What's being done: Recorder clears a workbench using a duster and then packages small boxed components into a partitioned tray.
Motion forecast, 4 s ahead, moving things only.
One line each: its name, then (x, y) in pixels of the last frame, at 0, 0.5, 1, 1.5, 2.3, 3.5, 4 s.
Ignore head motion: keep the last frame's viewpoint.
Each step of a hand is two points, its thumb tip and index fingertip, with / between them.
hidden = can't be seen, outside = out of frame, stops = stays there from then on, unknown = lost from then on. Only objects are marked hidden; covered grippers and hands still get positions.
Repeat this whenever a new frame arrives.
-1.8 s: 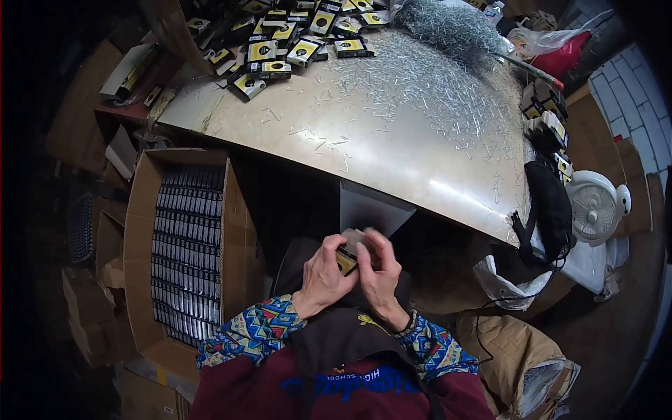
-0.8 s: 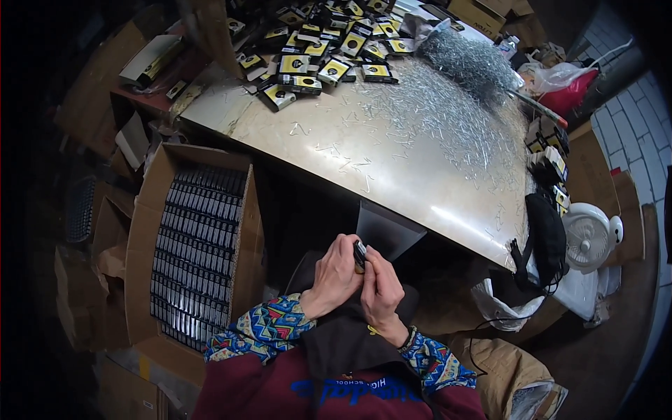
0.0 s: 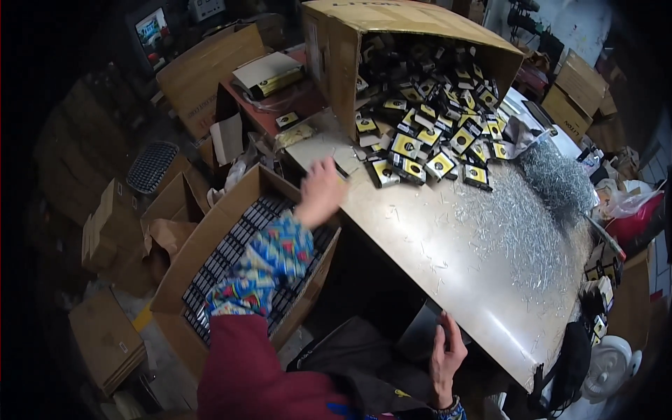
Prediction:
small black and yellow box: (336, 168) (306, 131) stops
small black and yellow box: (411, 169) (420, 157) (447, 188) (436, 240) (405, 348) (429, 331) (427, 323)
left hand: (346, 184)/(329, 165) (423, 165)/(421, 151) (461, 204)/(455, 173) (453, 245)/(450, 231) (413, 342)/(418, 334) (420, 339)/(431, 307) (435, 340)/(430, 309)
right hand: (440, 328)/(447, 313) (495, 227)/(498, 218) (529, 268)/(538, 256) (510, 257)/(518, 241) (467, 323)/(468, 304) (425, 334)/(439, 321) (445, 337)/(460, 327)

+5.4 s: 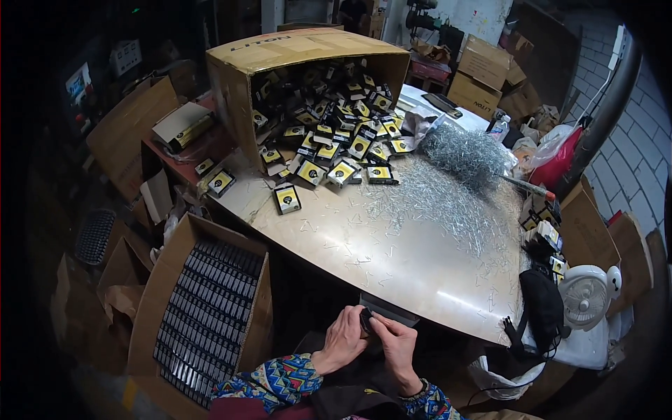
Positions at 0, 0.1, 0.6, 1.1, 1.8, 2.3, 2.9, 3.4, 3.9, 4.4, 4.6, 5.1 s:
small black and yellow box: (366, 320) (366, 322) (416, 300) (319, 242) (235, 182) stops
small black and yellow box: (287, 198) (287, 198) (287, 198) (287, 198) (324, 251) (352, 351) (357, 349) (333, 344) (354, 332) (361, 327) stops
left hand: (367, 332)/(361, 307) (367, 331)/(361, 310) (385, 307)/(378, 279) (244, 176)/(227, 165) (323, 231)/(330, 228) (361, 339)/(363, 335) (365, 354)/(359, 335) (340, 353)/(332, 321) (361, 336)/(354, 311) (363, 335)/(355, 303) (362, 336)/(351, 303) (364, 338)/(357, 300)
right hand: (373, 322)/(374, 312) (371, 323)/(374, 313) (421, 304)/(425, 289) (375, 256)/(375, 244) (426, 222)/(428, 213) (395, 263)/(399, 248) (391, 323)/(383, 317) (365, 349)/(363, 338) (362, 332)/(363, 323) (363, 320)/(366, 310) (374, 319)/(374, 312) (370, 317)/(374, 308)

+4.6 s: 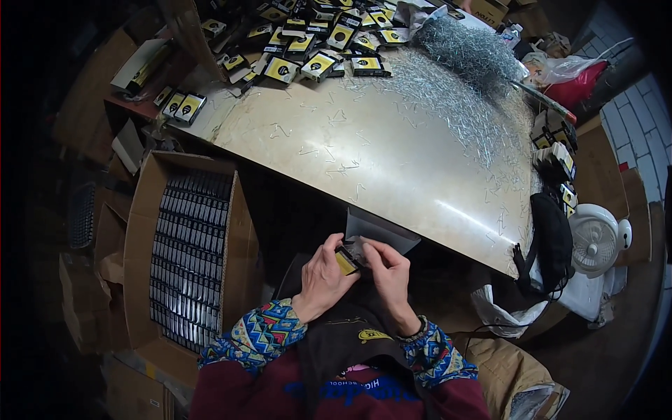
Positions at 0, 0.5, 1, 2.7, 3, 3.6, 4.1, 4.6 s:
small black and yellow box: (318, 65) (318, 65) (318, 65) (318, 65) (318, 65) (318, 65) (310, 39) (309, 165)
left hand: (354, 270)/(336, 230) (358, 272)/(343, 226) (357, 270)/(355, 227) (359, 262)/(349, 230) (333, 253)/(323, 221) (192, 91)/(178, 76) (330, 65)/(325, 37) (312, 140)/(322, 135)
right hand: (368, 249)/(368, 238) (362, 246)/(368, 233) (382, 245)/(371, 240) (363, 250)/(366, 239) (362, 258)/(361, 241) (388, 161)/(386, 144) (440, 128)/(442, 115) (416, 132)/(417, 113)

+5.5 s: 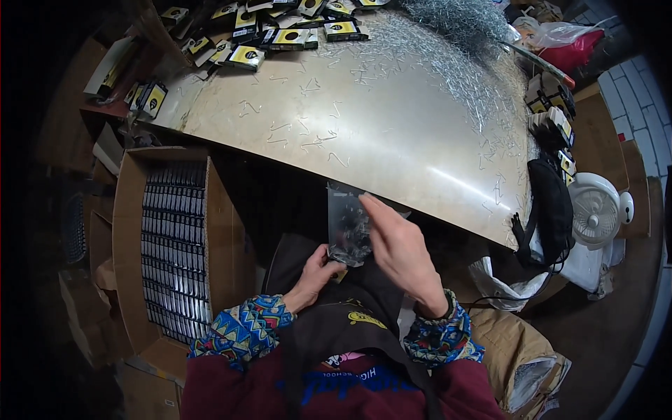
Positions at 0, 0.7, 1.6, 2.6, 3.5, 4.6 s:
small black and yellow box: (339, 269) (323, 270) (351, 224) (353, 221) (362, 220) (352, 227)
left hand: (343, 265)/(339, 250) (329, 284)/(321, 248) (357, 243)/(337, 205) (372, 242)/(343, 197) (371, 242)/(357, 194) (358, 239)/(344, 207)
right hand: (372, 227)/(366, 201) (340, 278)/(333, 258) (357, 225)/(373, 193) (383, 218)/(389, 207) (365, 236)/(370, 220) (363, 230)/(364, 215)

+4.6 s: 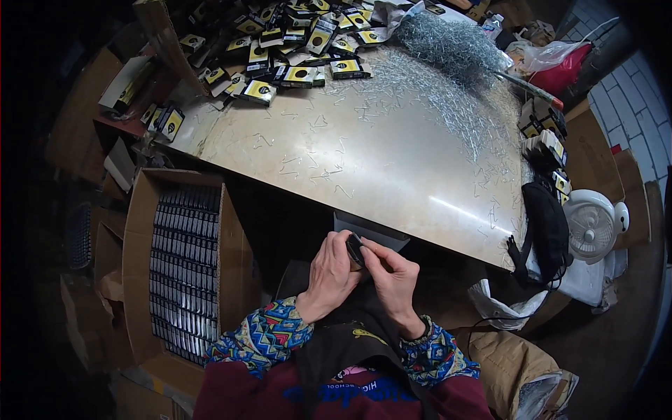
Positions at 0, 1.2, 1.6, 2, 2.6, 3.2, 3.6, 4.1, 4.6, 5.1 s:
small black and yellow box: (355, 253) (194, 111) stops
small black and yellow box: (346, 68) (354, 60) (363, 66) (333, 158) (344, 295) (343, 292) (323, 288) (338, 269) (335, 273) (340, 276)
left hand: (360, 262)/(348, 233) (353, 70)/(343, 49) (348, 72)/(354, 54) (334, 127)/(344, 139) (347, 284)/(347, 278) (354, 305)/(338, 274) (329, 301)/(319, 269) (342, 283)/(321, 251) (341, 282)/(324, 255) (347, 287)/(330, 260)
right hand: (364, 253)/(366, 240) (413, 119)/(415, 104) (435, 155)/(438, 139) (442, 153)/(447, 137) (366, 212)/(371, 188) (364, 267)/(355, 256) (345, 299)/(338, 282) (342, 279)/(343, 264) (342, 275)/(341, 265) (345, 278)/(340, 271)

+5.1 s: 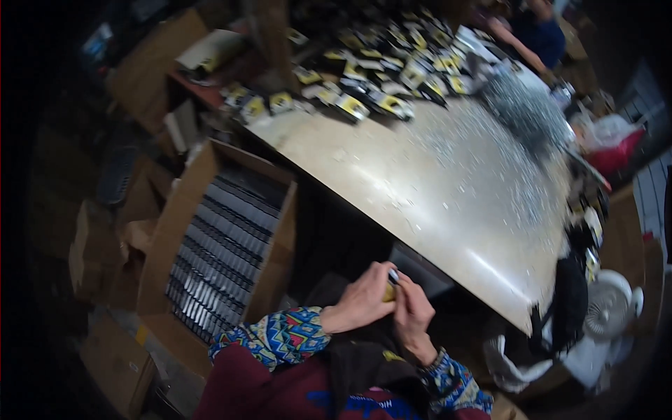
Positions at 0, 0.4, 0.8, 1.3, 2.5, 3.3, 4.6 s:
small black and yellow box: (280, 103) (284, 107) (290, 114) (296, 114) hidden hidden hidden
small black and yellow box: (391, 286) (270, 100) (273, 99) (282, 99) (269, 99) stops
small black and yellow box: (393, 105) (393, 105) (393, 105) (393, 105) (393, 105) (389, 147) (376, 305)
left hand: (398, 296)/(391, 267) (283, 89)/(268, 97) (284, 104)/(273, 98) (292, 98)/(261, 92) (356, 91)/(359, 75) (403, 148)/(396, 103) (394, 294)/(394, 285)
right hand: (399, 287)/(399, 280) (415, 274)/(413, 262) (406, 267)/(403, 254) (398, 273)/(393, 256) (422, 194)/(420, 172) (502, 205)/(510, 190) (450, 271)/(449, 253)

